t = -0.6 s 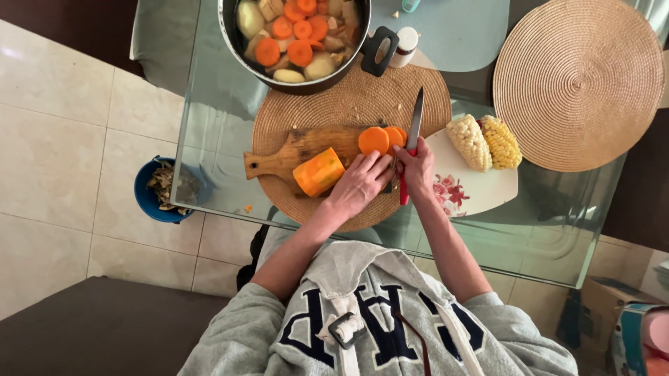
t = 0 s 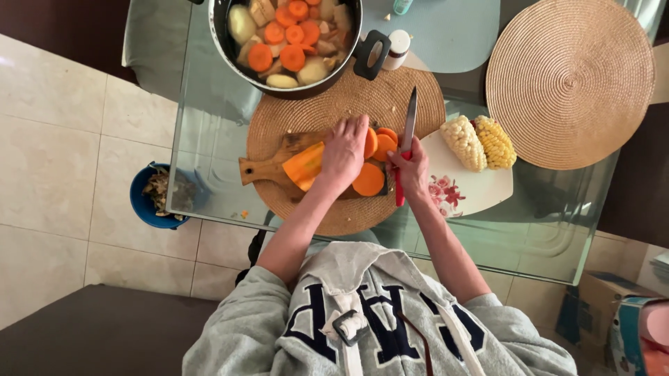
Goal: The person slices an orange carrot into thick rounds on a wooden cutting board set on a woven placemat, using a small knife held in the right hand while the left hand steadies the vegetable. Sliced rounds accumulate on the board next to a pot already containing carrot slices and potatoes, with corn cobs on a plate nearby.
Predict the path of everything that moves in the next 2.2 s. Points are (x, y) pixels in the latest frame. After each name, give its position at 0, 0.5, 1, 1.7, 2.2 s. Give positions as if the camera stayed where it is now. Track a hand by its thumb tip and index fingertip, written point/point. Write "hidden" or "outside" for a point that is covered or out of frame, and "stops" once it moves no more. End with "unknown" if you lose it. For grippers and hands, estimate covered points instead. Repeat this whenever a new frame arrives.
left hand: (357, 144)/(363, 115) (357, 149)/(360, 143) (351, 163)/(367, 133) (356, 169)/(370, 135) (358, 170)/(378, 138)

